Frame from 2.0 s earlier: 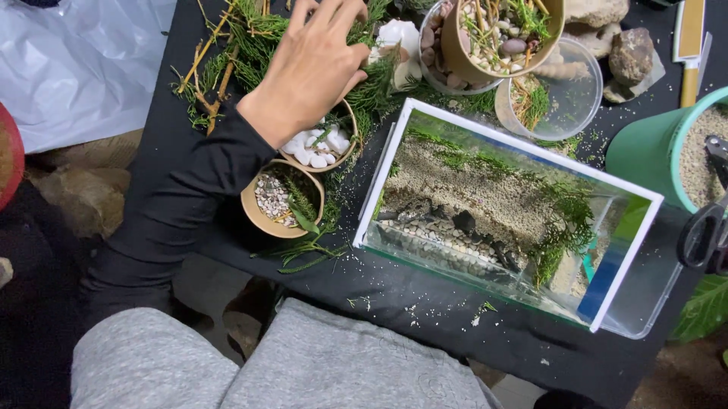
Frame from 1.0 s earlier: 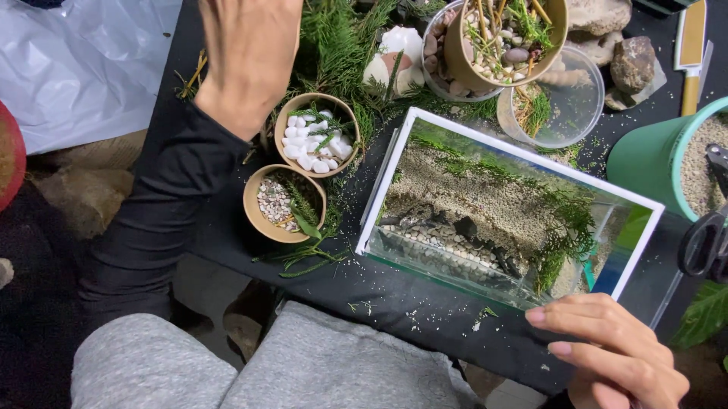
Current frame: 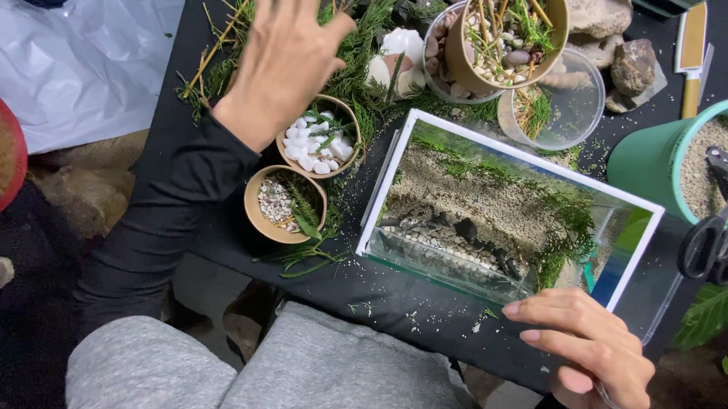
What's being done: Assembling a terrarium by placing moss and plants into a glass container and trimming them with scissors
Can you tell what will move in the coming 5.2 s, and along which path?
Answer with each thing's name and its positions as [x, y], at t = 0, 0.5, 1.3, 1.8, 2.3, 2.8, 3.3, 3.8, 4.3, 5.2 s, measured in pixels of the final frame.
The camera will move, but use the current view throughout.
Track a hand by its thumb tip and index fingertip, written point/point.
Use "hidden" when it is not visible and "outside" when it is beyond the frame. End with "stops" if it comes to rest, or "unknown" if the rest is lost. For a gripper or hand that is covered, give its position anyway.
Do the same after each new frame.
metal tweezers: [605, 394] [605, 398] [605, 390] [674, 285] [666, 205] [659, 131] [608, 137] [573, 231] [590, 210] hidden
short bushy green sprig: hidden hidden hidden hidden hidden [565, 114] [546, 160] [547, 174] [539, 181] [538, 177]
left hand: [341, 59]/[337, 21] [375, 91]/[353, 97] [331, 26]/[330, 43] unknown
right hand: [574, 379]/[525, 335] [573, 380]/[527, 336] [575, 375]/[526, 332] [616, 245]/[597, 229] [500, 76]/[531, 72] [532, 143]/[567, 139] [537, 191]/[571, 125] [561, 237]/[555, 203] [557, 200]/[566, 188] [561, 197]/[556, 194]

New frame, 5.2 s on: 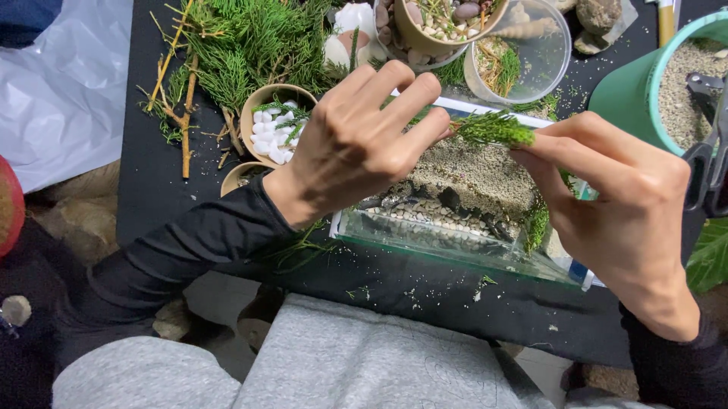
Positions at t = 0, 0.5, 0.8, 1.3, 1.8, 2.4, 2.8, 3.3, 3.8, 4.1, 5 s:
short bushy green sprig: [491, 128] [431, 140] [413, 134] [406, 133] [406, 134] [407, 136] [407, 136] [406, 134] stops
left hand: [449, 101]/[420, 117] [438, 160]/[420, 113] [412, 159]/[385, 130] [409, 165]/[364, 138] [411, 172]/[360, 139] [414, 172]/[365, 139] [413, 173]/[365, 138] [413, 174]/[370, 141] [414, 174]/[364, 149] [415, 176]/[365, 147] [416, 175]/[358, 146]
right hand: [521, 146]/[515, 143] [461, 175]/[445, 158] [438, 163]/[439, 165] [438, 164]/[434, 168] [430, 168]/[432, 173] [431, 167]/[443, 184] [424, 170]/[442, 185] [407, 172]/[436, 187] [397, 172]/[429, 186] [403, 171]/[430, 184] [436, 163]/[434, 171]

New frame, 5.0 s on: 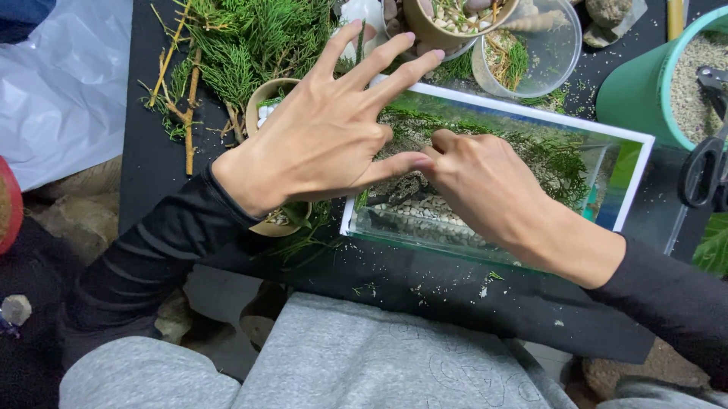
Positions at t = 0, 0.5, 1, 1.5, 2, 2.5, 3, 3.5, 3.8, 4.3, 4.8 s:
metal tweezers: hidden hidden hidden hidden [600, 196] [626, 236] [661, 227] [576, 212] [573, 208] [570, 209] [562, 211]
short bushy green sprig: [414, 126] [414, 127] [414, 127] [431, 129] stops
dense conifer branch: [239, 48] [239, 48] [239, 48] [239, 48] [239, 48] [239, 48] [239, 48] [258, 7] outside outside outside
left hand: [433, 170]/[371, 141] [433, 168]/[374, 137] [433, 168]/[371, 140] [433, 168]/[381, 135] [420, 165]/[364, 125] [307, 57]/outside [252, 77]/[238, 48] [247, 36]/[239, 22] [217, 17]/[213, 1] [269, 28]/[243, 12] [275, 26]/[262, 19]
right hand: [448, 158]/[446, 166] [445, 174]/[448, 181] [441, 166]/[450, 176] [462, 182]/[450, 170] [620, 208]/[601, 176] [627, 237]/[648, 218] [646, 234]/[655, 219] [563, 212]/[582, 203] [561, 208]/[582, 200] [559, 210]/[577, 202] [552, 215]/[570, 203]

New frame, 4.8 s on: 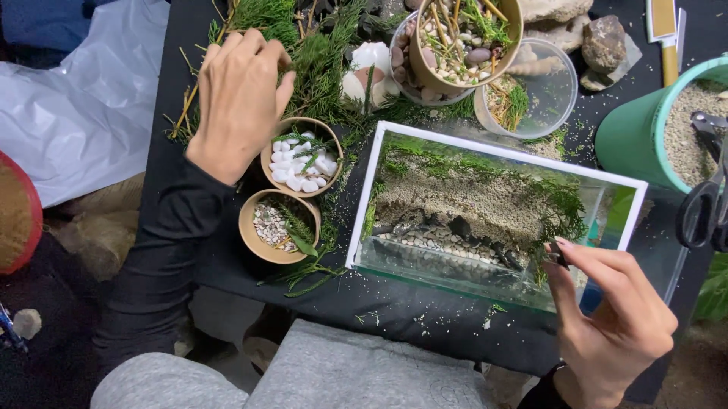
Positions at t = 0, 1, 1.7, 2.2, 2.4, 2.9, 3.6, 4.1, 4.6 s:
black-handled scissors: [708, 204] [708, 204] [708, 204] outside outside [723, 171] [711, 217] [642, 193] [642, 181]
metal tweezers: [557, 253] hidden [655, 124] outside [725, 140] [690, 142] stops
fan-shaped conifer sprig: hidden [553, 122] [562, 125] [567, 121] [561, 114] [553, 107] [562, 95] [565, 98] [575, 100]
left hand: [291, 72]/[280, 65] [503, 112]/[539, 86] [508, 130]/[499, 119] [502, 114]/[489, 115] [500, 107]/[488, 106] [492, 96]/[480, 103] [500, 92]/[494, 93] [511, 100]/[501, 100] [517, 99]/[504, 99]
right hand: [548, 256]/[565, 246] [579, 159]/[634, 111] [577, 141]/[602, 108] outside [727, 170]/outside [697, 190]/outside [665, 272]/[714, 195] [617, 265]/[632, 197] [613, 239]/[628, 192]

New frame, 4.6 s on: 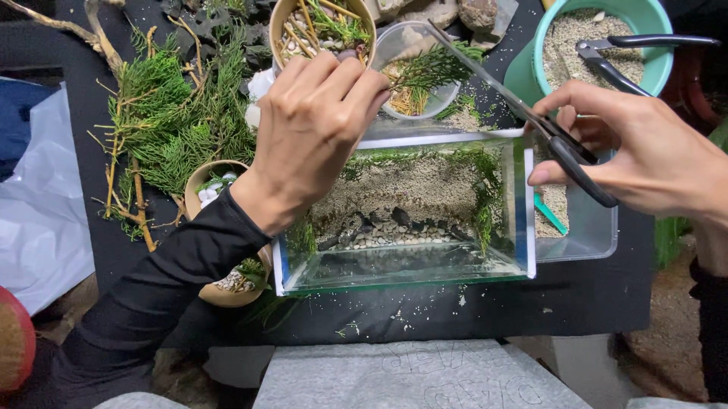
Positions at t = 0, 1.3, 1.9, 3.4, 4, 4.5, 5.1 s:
black-handled scissors: [537, 120] [559, 115] [538, 111] [539, 76] [530, 81] [532, 83] [527, 75]
fan-shaped conifer sprig: [435, 67] [429, 73] [426, 82] [416, 75] [409, 77] [407, 66] [409, 65]
left hand: [384, 82]/[372, 86] [376, 72]/[369, 79] [369, 68]/[362, 80] [348, 43]/[347, 69] [356, 42]/[352, 63] [337, 40]/[337, 71] [340, 40]/[340, 67]
right hand: [531, 183]/[533, 134] [559, 178]/[560, 117] [539, 173]/[543, 122] [554, 143]/[570, 66] [543, 131]/[545, 70] [553, 129]/[557, 77] [555, 128]/[560, 69]

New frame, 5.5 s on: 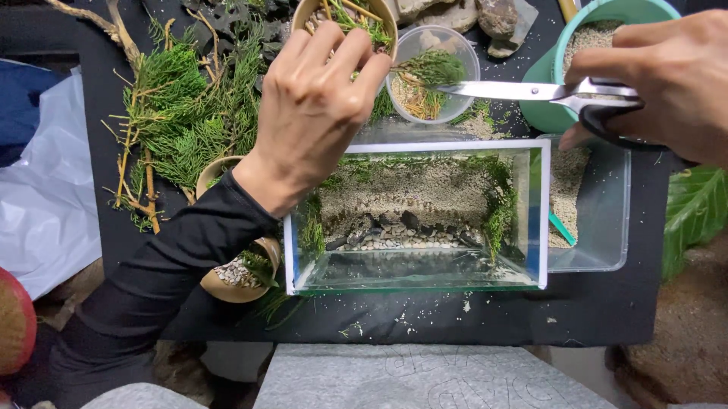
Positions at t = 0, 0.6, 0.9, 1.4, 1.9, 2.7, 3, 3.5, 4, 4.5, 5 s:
right hand: [560, 144]/[566, 96] [561, 164]/[568, 86] [556, 158]/[571, 86] [565, 135]/[572, 92] [562, 156]/[571, 80] [564, 160]/[574, 81] [567, 145]/[574, 79] [583, 135]/[578, 93] [571, 136]/[578, 75] [559, 141]/[573, 87] [547, 154]/[565, 81]

